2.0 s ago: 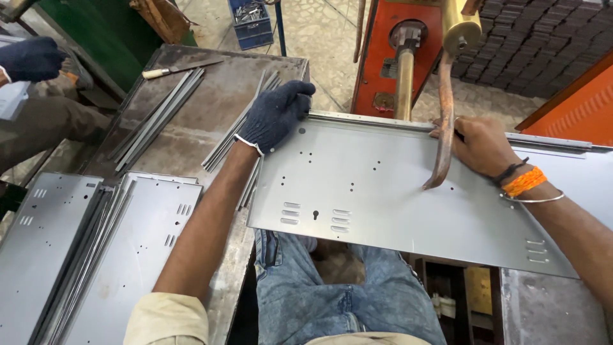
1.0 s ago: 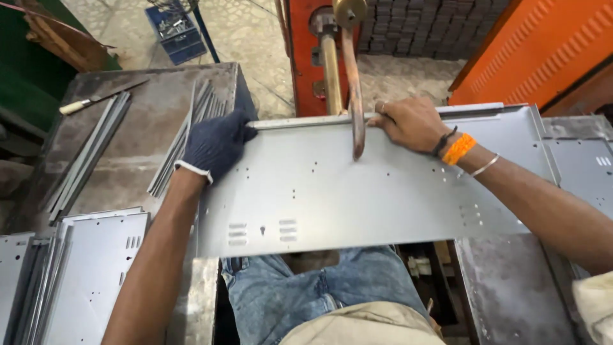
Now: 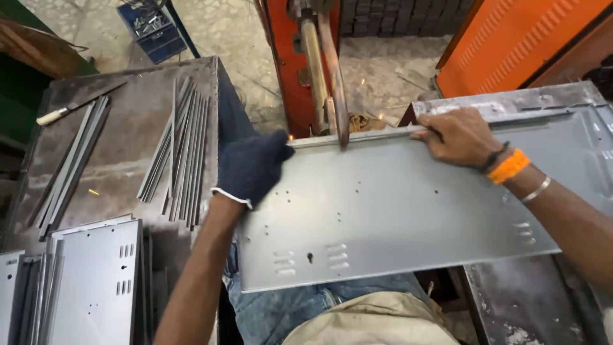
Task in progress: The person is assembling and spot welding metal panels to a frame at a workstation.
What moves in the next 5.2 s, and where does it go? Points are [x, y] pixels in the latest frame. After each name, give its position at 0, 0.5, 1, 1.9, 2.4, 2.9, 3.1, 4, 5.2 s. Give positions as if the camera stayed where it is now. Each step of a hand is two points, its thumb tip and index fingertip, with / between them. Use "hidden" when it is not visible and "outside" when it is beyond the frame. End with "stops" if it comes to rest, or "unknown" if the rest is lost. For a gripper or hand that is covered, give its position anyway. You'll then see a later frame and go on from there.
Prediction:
grey vented sheet metal panel: [421, 196] [436, 201] [483, 198] [319, 216] [305, 218] [306, 215] [283, 214] [238, 238] [296, 258]
long flat metal guide bar: [421, 128] [428, 136] [468, 130] [315, 144] [310, 144] [315, 144] [304, 139] [245, 160] [302, 203]
thin metal channel strip: [417, 134] [423, 141] [463, 135] [315, 150] [316, 148] [324, 147] [311, 143] [254, 164] [307, 207]
left hand: [289, 150]/[283, 146] [300, 156]/[295, 149] [305, 111]/[328, 96] [191, 177]/[185, 167] [316, 152]/[313, 146] [323, 147]/[313, 143] [313, 144]/[295, 144] [256, 167]/[235, 170] [307, 210]/[295, 201]
right hand: [413, 137]/[425, 135] [415, 144]/[427, 136] [469, 137]/[483, 129] [383, 138]/[397, 138] [368, 143]/[374, 137] [366, 141]/[366, 129] [368, 136]/[364, 124] [364, 150]/[353, 135] [344, 208]/[352, 180]

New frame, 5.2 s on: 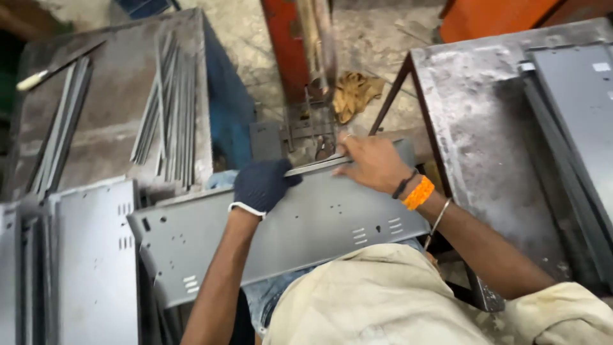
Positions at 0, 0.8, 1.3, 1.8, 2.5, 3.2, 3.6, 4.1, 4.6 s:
grey vented sheet metal panel: [285, 225] [123, 287] outside [34, 291] stops
grey vented sheet metal panel: [584, 120] [584, 120] [584, 120] [584, 120] [584, 120] [584, 120] [584, 120] [504, 134] [476, 134]
long flat metal guide bar: [292, 172] [340, 181] [274, 222] [337, 207] [539, 224] [611, 124] [577, 197] [477, 138] [582, 96]
left hand: [297, 179]/[285, 170] [85, 255]/[87, 248] [134, 276]/[126, 274] [152, 234]/[130, 231] [333, 194]/[336, 186] [352, 176]/[361, 184] [363, 175]/[371, 182] [488, 211]/[487, 203] [426, 173]/[420, 154]
right hand: [335, 174]/[342, 145] [401, 201]/[402, 195] [326, 223]/[327, 218] [370, 219]/[376, 212] [494, 202]/[497, 198] [583, 158]/[579, 158] [561, 182]/[572, 182] [486, 172]/[492, 173] [567, 149]/[546, 150]

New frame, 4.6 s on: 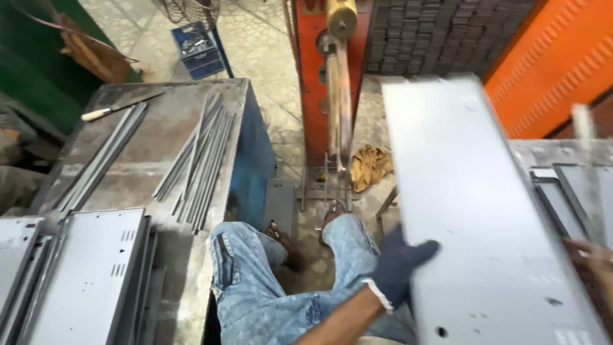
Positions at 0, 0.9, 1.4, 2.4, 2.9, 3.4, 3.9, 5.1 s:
grey vented sheet metal panel: [469, 225] [334, 190] [319, 167] [336, 170] [339, 176] [336, 175] [342, 171] [347, 168]
long flat metal guide bar: [594, 201] [455, 178] [417, 148] [370, 120] [371, 124] [367, 117] [372, 117] [373, 113]
thin metal channel strip: hidden hidden hidden hidden hidden [206, 163] [190, 171] [162, 192]
left hand: [437, 246]/[433, 227] [298, 210]/[298, 195] [247, 170]/[237, 123] [177, 181]/[178, 183] [201, 211]/[192, 214] [203, 216]/[195, 209] [170, 239]/[175, 244] [34, 268]/[54, 263]
right hand: [581, 250]/[560, 247] [465, 205]/[445, 205] [412, 154]/[416, 146] [380, 128]/[391, 131] [382, 127]/[389, 138] [380, 121]/[389, 134] [372, 122]/[375, 115] [368, 115]/[369, 112]

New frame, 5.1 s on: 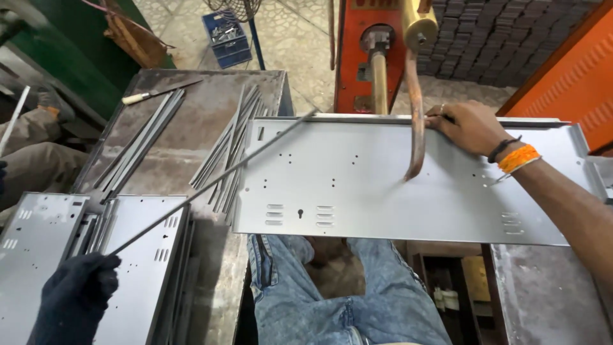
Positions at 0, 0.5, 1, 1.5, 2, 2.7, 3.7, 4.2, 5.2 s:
grey vented sheet metal panel: [412, 179] [405, 175] [405, 178] [410, 183] [392, 185] [413, 183] [407, 185] stops
long flat metal guide bar: [436, 120] [419, 107] [421, 110] [430, 114] [416, 122] [431, 121] [428, 118] [431, 120] [414, 123]
thin metal channel strip: [206, 187] [263, 197] [280, 183] [306, 163] [210, 163] [199, 162] [374, 149] [427, 138] [411, 128]
left hand: [85, 260]/[102, 255] [104, 224]/[129, 202] [141, 221]/[149, 193] [179, 161]/[183, 148] [206, 134]/[218, 140] [223, 145]/[230, 139] [338, 151]/[332, 151] [381, 132]/[377, 126] [280, 130]/[282, 124]
right hand: [432, 122]/[430, 119] [404, 107]/[401, 106] [412, 96]/[406, 98] [446, 93]/[437, 97] [427, 118]/[427, 115] [434, 119]/[432, 115] [432, 120]/[426, 114] [437, 122]/[430, 117] [432, 129]/[428, 120]

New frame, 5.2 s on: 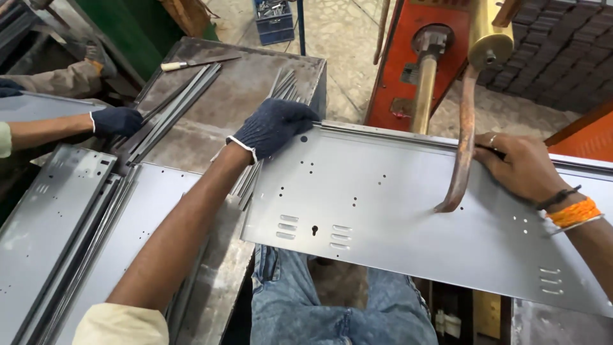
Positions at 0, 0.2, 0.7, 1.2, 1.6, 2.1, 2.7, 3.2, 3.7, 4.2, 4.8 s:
grey vented sheet metal panel: [436, 211] [436, 211] [435, 211] [437, 210] [428, 206] [441, 237] [457, 280] [513, 295] [544, 295] [572, 314] [414, 262]
long flat metal guide bar: [460, 144] [461, 142] [458, 142] [460, 141] [456, 138] [470, 165] [485, 207] [536, 222] [572, 226] [588, 243] [432, 185]
thin metal channel strip: [455, 149] [456, 147] [452, 147] [457, 145] [451, 143] [465, 169] [479, 211] [530, 225] [566, 230] [581, 246] [430, 191]
left hand: [311, 126]/[314, 120] [311, 120]/[316, 109] [309, 116]/[319, 102] [326, 124]/[328, 112] [320, 118]/[319, 116] [321, 147]/[321, 141] [338, 180]/[335, 175] [383, 186]/[375, 182] [420, 181]/[425, 152] [436, 194]/[444, 170] [304, 173]/[297, 157]
right hand: [477, 152]/[475, 141] [475, 153]/[475, 146] [474, 154]/[471, 147] [474, 151]/[471, 146] [465, 143]/[478, 144] [468, 166]/[481, 172] [483, 210]/[493, 210] [533, 224]/[542, 219] [559, 221]/[577, 217] [585, 242]/[610, 225] [491, 205]/[503, 196]

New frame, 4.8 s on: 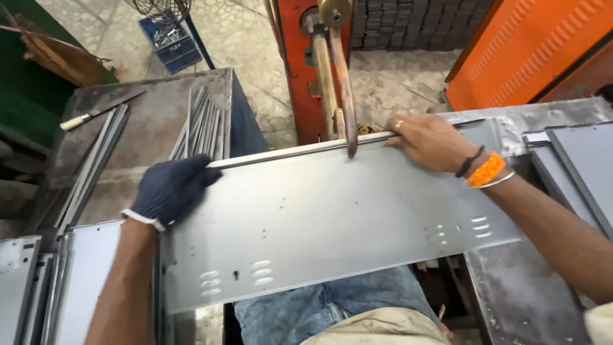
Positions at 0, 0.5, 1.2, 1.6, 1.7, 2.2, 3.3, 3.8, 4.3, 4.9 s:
grey vented sheet metal panel: [345, 216] [310, 226] [316, 226] [255, 237] [245, 240] [239, 245] [301, 265] [293, 275] [222, 307] outside
long flat metal guide bar: [335, 144] [301, 154] [318, 153] [270, 160] [254, 161] [241, 171] [315, 210] [368, 209] [388, 189] [280, 234]
thin metal channel strip: [335, 149] [304, 159] [322, 157] [276, 163] [268, 164] [250, 174] [317, 214] hidden hidden hidden
left hand: [219, 176]/[209, 163] [296, 172]/[294, 146] [319, 159]/[318, 148] [282, 166]/[260, 169] [272, 168]/[253, 168] [257, 183]/[235, 184] [314, 220]/[304, 210] [288, 227]/[286, 220] [191, 266]/[195, 252] [43, 330]/[23, 330]
right hand: [387, 142]/[395, 131] [372, 144]/[378, 138] [374, 144]/[383, 139] [379, 148]/[373, 137] [380, 145]/[376, 136] [383, 153]/[376, 147] [368, 202]/[364, 190] [364, 215]/[373, 206] [429, 196]/[434, 187] [302, 236]/[308, 226]

